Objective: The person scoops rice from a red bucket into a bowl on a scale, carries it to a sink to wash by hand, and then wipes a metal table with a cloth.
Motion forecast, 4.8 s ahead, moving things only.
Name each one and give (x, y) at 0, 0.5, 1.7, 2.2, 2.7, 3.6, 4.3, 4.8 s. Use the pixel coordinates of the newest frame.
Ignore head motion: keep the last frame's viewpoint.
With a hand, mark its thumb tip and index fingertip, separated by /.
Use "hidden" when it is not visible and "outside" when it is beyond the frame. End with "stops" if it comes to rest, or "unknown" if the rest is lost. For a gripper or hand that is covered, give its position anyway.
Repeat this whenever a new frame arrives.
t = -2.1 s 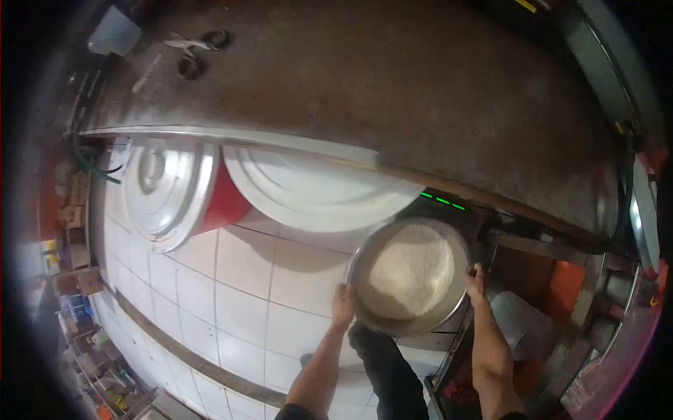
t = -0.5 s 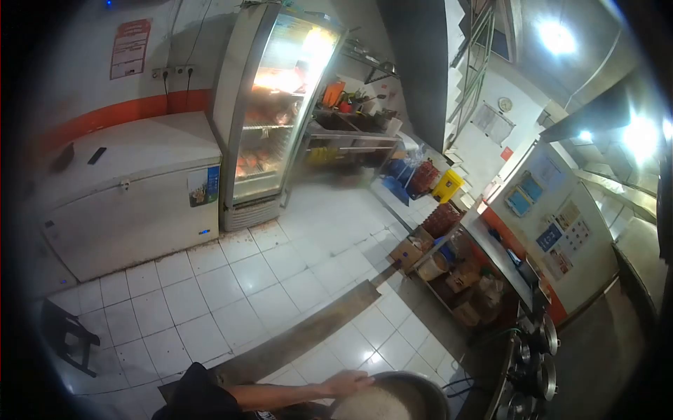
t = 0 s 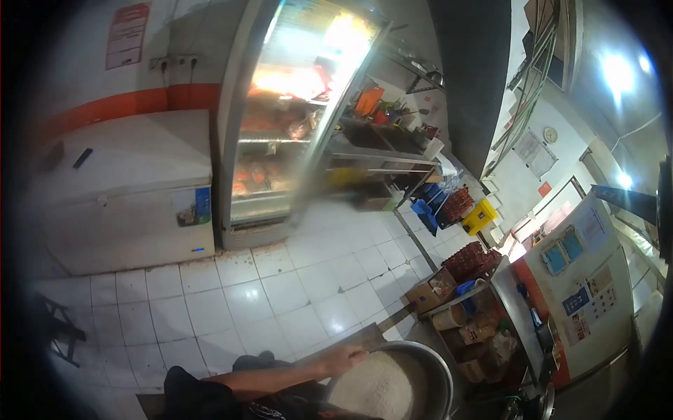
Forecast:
large steel bowl of rice: hidden (416, 283) (422, 173) (405, 151) (391, 136) (389, 133) (390, 133) (386, 149)

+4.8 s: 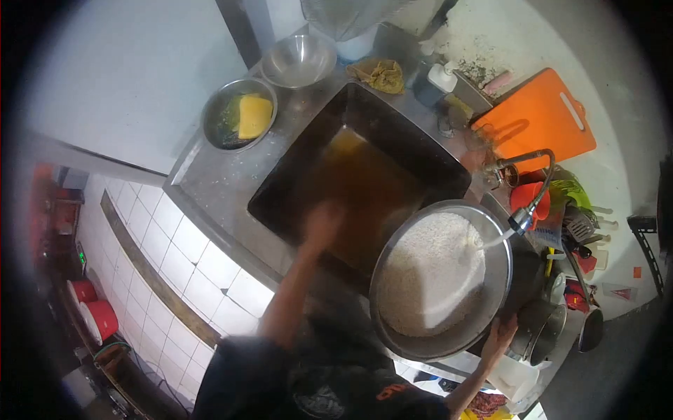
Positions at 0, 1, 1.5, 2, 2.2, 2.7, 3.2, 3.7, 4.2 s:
large steel bowl of rice: (441, 279) (451, 291) (453, 289) (444, 288) (441, 290) (437, 284) stops
left hand: (341, 209)/(336, 204) (357, 220)/(353, 208) (359, 213)/(353, 206) (356, 208)/(354, 207) (354, 215)/(349, 213) (360, 214)/(352, 210) (350, 218)/(350, 211) (348, 214)/(348, 213) (346, 209)/(345, 208)
right hand: (498, 318)/(513, 310) (442, 336)/(474, 329) (440, 337)/(473, 330) (442, 335)/(473, 330) (443, 334)/(472, 333) (448, 331)/(474, 328) stops

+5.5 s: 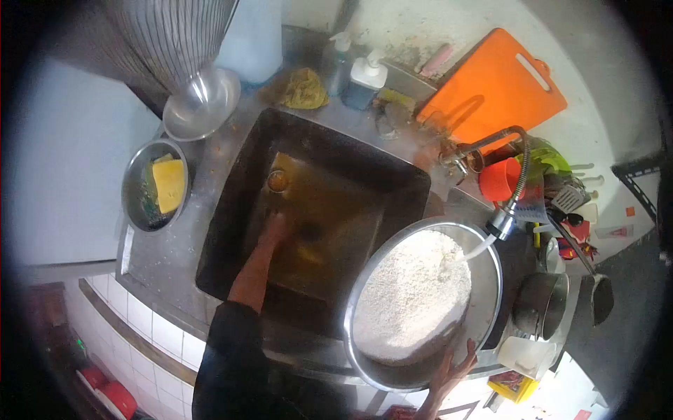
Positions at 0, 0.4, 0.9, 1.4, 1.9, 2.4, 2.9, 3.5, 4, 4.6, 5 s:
large steel bowl of rice: (423, 304) (413, 296) (407, 292) (409, 298) (416, 301) (418, 303) stops
flexible metal faucet: (524, 168) (524, 168) (524, 168) (524, 168) (524, 168) (524, 168) (524, 168) (493, 124) (491, 126) (521, 170) (521, 170)
left hand: (288, 222)/(283, 210) (290, 262)/(281, 245) (311, 262)/(299, 249) (361, 284)/(340, 265) (378, 294)/(346, 273) (378, 296)/(348, 272) (300, 282)/(301, 251) (363, 162)/(355, 151) (408, 146)/(401, 141) (290, 235)/(285, 229) (263, 283)/(247, 269)
right hand: (453, 346)/(472, 339) (455, 350)/(474, 342) (454, 358)/(477, 343) (487, 340)/(498, 327) (453, 314)/(452, 304) (462, 325)/(465, 313) (538, 288)/(540, 270) (458, 125)/(457, 118) (462, 125)/(458, 119) (532, 243)/(527, 221) (519, 337)/(518, 324)

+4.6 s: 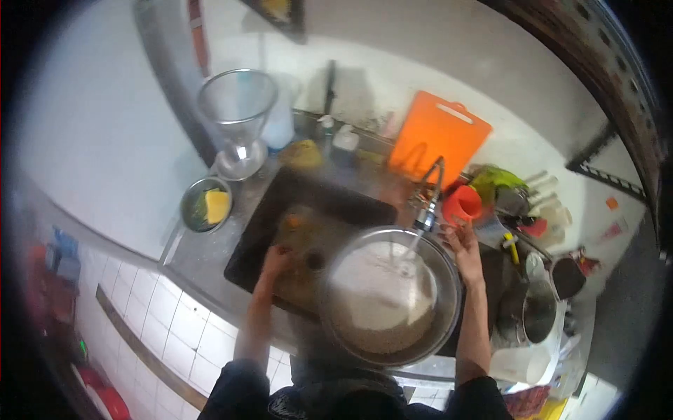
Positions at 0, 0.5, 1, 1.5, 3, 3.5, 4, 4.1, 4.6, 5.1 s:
large steel bowl of rice: (389, 296) (389, 296) (387, 296) (395, 295) hidden hidden (391, 319) (389, 323) stops
left hand: (294, 247)/(291, 244) (272, 271)/(263, 261) (293, 308)/(287, 302) (273, 350)/(268, 339) unknown
right hand: (451, 228)/(452, 217) (476, 320)/(476, 311) (432, 343)/(445, 330) (439, 341)/(449, 325) unknown

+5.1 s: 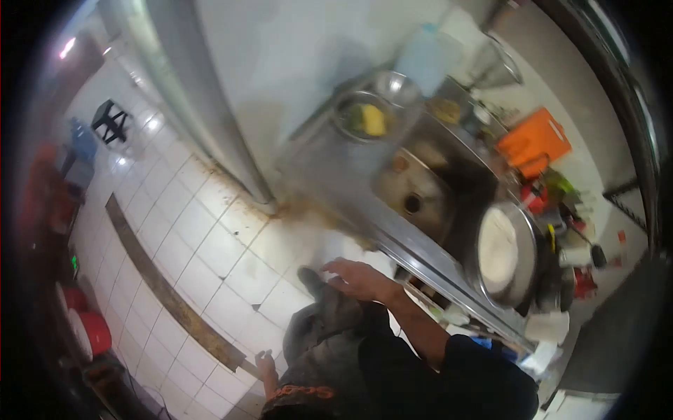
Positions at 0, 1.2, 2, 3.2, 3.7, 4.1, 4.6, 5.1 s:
large translucent plastic pitcher: hidden (56, 228) (56, 228) (56, 228) (56, 228) (57, 234) (59, 242) (61, 249)
left hand: (270, 347)/(263, 348) (163, 354)/(168, 359) (131, 333)/(136, 336) (71, 285)/(74, 289) (51, 281)/(52, 285) (58, 274)/(59, 277) (55, 268)/(57, 272) (56, 258)/(60, 261)
right hand: (330, 279)/(323, 266) (179, 267)/(183, 264) (98, 255)/(101, 253) (64, 229)/(67, 227) (55, 232)/(57, 227) (58, 236)/(59, 230) (66, 232)/(70, 231) (59, 248)/(64, 248)

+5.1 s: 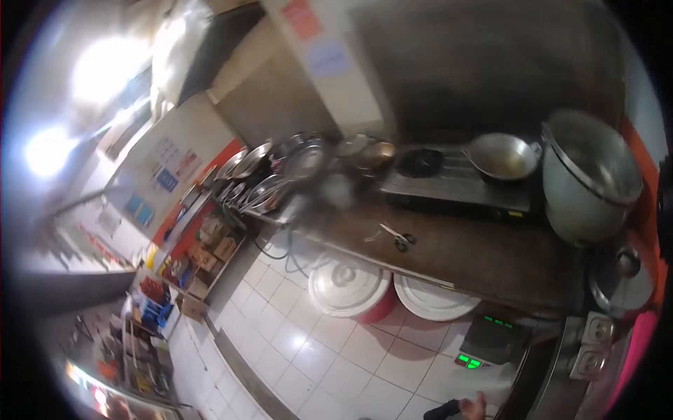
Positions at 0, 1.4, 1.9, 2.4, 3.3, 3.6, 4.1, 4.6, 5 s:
large translucent plastic pitcher: (487, 382) hidden (212, 341) (193, 326) (164, 323) (141, 319) (114, 315) (106, 332) (104, 360)

